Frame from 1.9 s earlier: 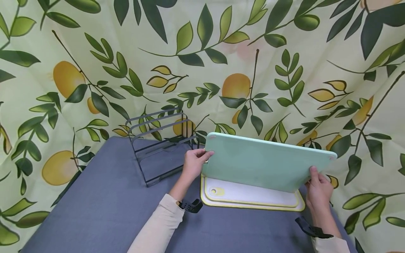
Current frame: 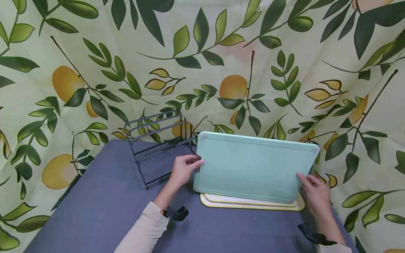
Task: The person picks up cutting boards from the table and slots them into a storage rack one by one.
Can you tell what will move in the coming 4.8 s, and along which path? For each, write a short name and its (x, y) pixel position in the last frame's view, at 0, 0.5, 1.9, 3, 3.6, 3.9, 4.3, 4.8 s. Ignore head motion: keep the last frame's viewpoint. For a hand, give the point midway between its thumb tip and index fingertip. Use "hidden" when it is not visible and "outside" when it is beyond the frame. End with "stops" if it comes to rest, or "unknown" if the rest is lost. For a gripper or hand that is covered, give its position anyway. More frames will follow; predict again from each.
mint green cutting board: (253, 168) (247, 167) (234, 168) (219, 156) (204, 145) (196, 138) (179, 126) (166, 113)
left hand: (205, 162) (199, 163) (186, 166) (170, 160) (152, 152) (142, 146) (123, 137) (108, 127)
right hand: (302, 175) (294, 173) (281, 170) (269, 152) (256, 138) (249, 130) (236, 115) (223, 101)

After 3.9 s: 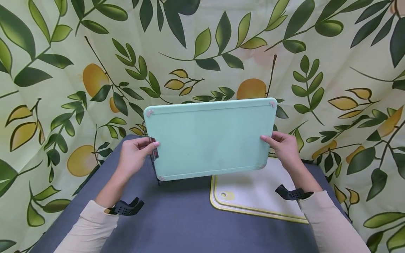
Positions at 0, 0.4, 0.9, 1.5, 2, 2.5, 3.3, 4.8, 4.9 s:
mint green cutting board: (211, 139) (195, 126) (184, 113) (168, 96) (159, 83) (155, 81) (154, 85) (158, 96) (158, 97)
left hand: (159, 143) (142, 133) (129, 123) (110, 104) (103, 90) (100, 84) (102, 88) (108, 100) (109, 100)
right hand: (266, 135) (252, 119) (241, 104) (227, 88) (218, 77) (212, 74) (207, 80) (207, 90) (208, 91)

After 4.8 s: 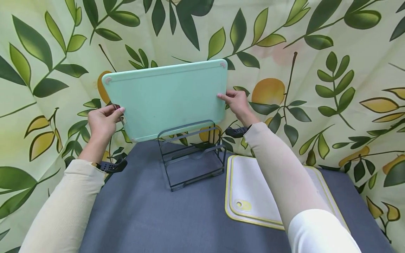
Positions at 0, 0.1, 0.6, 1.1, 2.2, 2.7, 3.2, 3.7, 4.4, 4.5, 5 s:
mint green cutting board: (169, 100) (169, 101) (171, 104) (171, 108) (173, 115) (174, 119) (176, 123) (177, 127) (178, 128) (179, 128) (182, 127)
left hand: (121, 105) (122, 106) (124, 110) (125, 113) (128, 120) (131, 124) (134, 127) (136, 130) (135, 128) (136, 127) (140, 124)
right hand: (220, 92) (221, 93) (221, 96) (221, 100) (220, 107) (220, 111) (221, 116) (221, 120) (222, 123) (223, 123) (226, 125)

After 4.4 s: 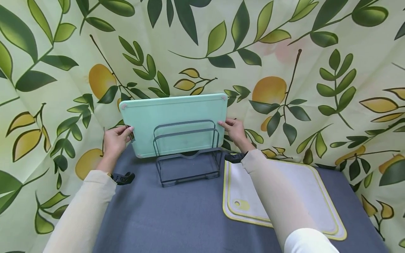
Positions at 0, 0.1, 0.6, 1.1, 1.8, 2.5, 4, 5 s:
smaller white cutting board with yellow rim: (258, 193) (258, 193) (258, 193) (258, 193) (258, 193) (258, 193) (258, 193) (290, 213)
left hand: (130, 126) (131, 125) (135, 122) (137, 122) (138, 129) (177, 150) (230, 191) (237, 196)
right hand: (221, 120) (221, 121) (225, 123) (232, 128) (271, 156) (301, 178) (338, 214) (340, 215)

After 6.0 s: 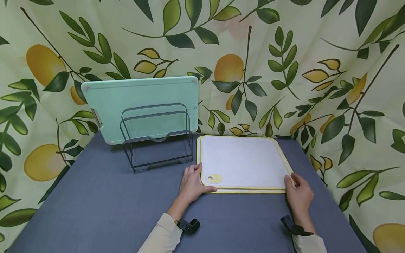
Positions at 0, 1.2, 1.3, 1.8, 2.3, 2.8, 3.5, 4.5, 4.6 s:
left hand: (211, 176) (213, 178) (213, 178) (214, 179) (215, 182) (215, 183) (215, 185) stops
right hand: (295, 176) (294, 178) (295, 179) (296, 180) (297, 182) (298, 183) (299, 187) stops

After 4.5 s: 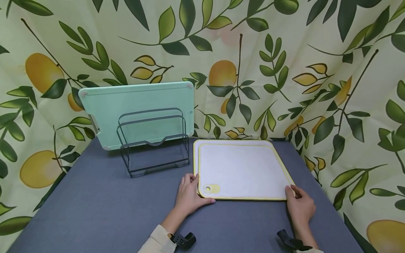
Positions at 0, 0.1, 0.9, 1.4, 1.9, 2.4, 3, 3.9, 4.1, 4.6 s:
right hand: (295, 188) (295, 188) (296, 187) (296, 187) (299, 187) (297, 186) (297, 187) (301, 186) stops

